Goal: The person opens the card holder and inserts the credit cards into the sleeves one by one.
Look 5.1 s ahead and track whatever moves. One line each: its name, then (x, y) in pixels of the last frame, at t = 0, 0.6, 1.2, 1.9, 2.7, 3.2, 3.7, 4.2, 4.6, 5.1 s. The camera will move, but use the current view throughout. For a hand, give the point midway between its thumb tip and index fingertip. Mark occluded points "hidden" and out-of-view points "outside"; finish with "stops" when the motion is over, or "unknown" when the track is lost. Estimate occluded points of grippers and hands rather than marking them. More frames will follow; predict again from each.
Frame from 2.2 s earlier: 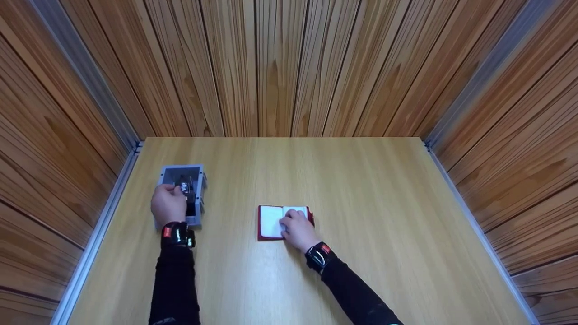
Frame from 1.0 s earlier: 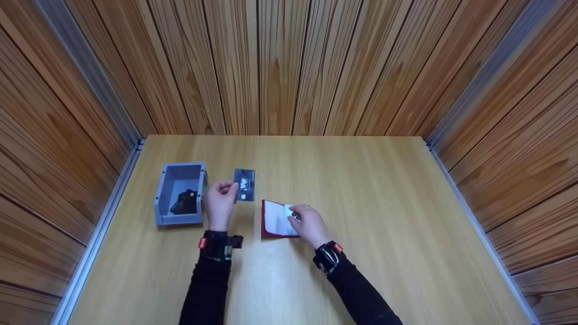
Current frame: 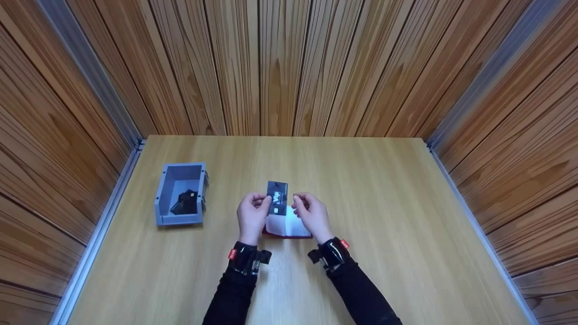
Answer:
black credit card with white pattern: (277, 199) (284, 201) (288, 204) (289, 211) (291, 218) (291, 222) (289, 222) (289, 220) stops
left hand: (271, 197) (279, 202) (275, 203) (268, 218) (265, 225) stops
right hand: (298, 197) (296, 201) (301, 203) (302, 209) (302, 214) (301, 217) (301, 219) (299, 216) stops

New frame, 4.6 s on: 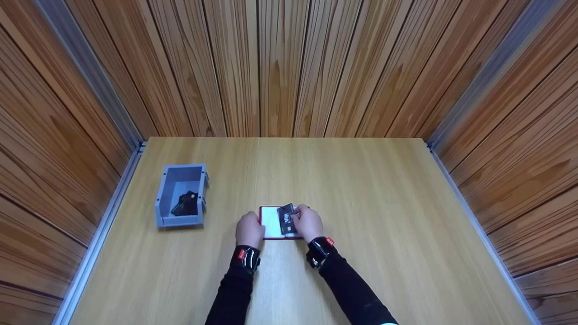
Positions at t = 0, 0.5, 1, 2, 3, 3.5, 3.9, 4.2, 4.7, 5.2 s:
black credit card with white pattern: (287, 220) (286, 221) (283, 222) (276, 222) stops
right hand: (298, 215) (296, 218) (295, 217) (290, 217) (284, 221) (282, 223) (282, 222) (291, 215) (302, 215) (304, 216)

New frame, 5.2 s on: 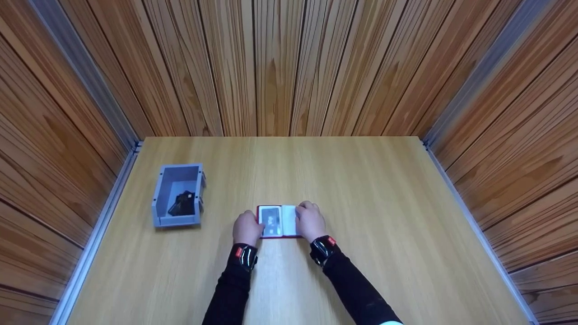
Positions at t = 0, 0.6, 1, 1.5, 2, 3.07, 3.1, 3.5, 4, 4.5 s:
left hand: (265, 225) (265, 225) (265, 225) (265, 225) (265, 225) (262, 222) (263, 223) (264, 224) (263, 225) (234, 212)
right hand: (301, 214) (300, 219) (297, 222) (295, 221) (293, 214) (283, 222) stops

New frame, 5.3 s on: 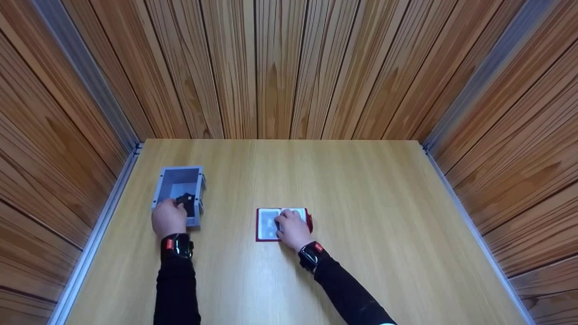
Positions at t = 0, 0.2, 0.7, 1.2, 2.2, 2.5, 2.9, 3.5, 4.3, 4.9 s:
plain black credit card with chip: (183, 203) (184, 203) (185, 202) (185, 201) (186, 199) (187, 196) (184, 189) (198, 176) (239, 192) (257, 199)
left hand: (183, 205) (186, 205) (190, 211) (189, 210) (188, 205) (187, 199) (182, 191) (196, 178) (234, 192) (254, 200)

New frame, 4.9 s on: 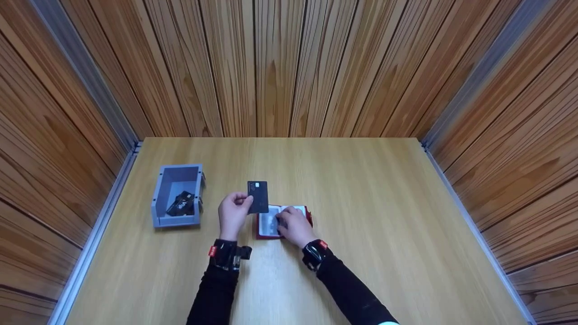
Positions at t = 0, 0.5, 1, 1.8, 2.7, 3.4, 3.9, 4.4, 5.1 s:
plain black credit card with chip: (257, 197) (263, 200) (272, 203) (278, 204) (285, 213) (287, 220) stops
left hand: (254, 198) (259, 200) (268, 204) (270, 204) (262, 218) (262, 224) stops
right hand: (283, 222) (293, 201) (288, 198) (290, 199) (296, 208) (299, 213) stops

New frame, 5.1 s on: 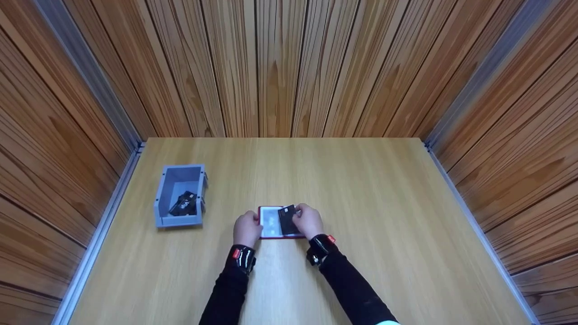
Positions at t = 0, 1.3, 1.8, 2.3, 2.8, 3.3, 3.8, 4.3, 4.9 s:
plain black credit card with chip: (288, 220) (283, 222) (281, 220) (277, 221) (275, 221) stops
right hand: (300, 215) (296, 215) (295, 214) (292, 215) (290, 216) (285, 219) (284, 218) (292, 212) (303, 211)

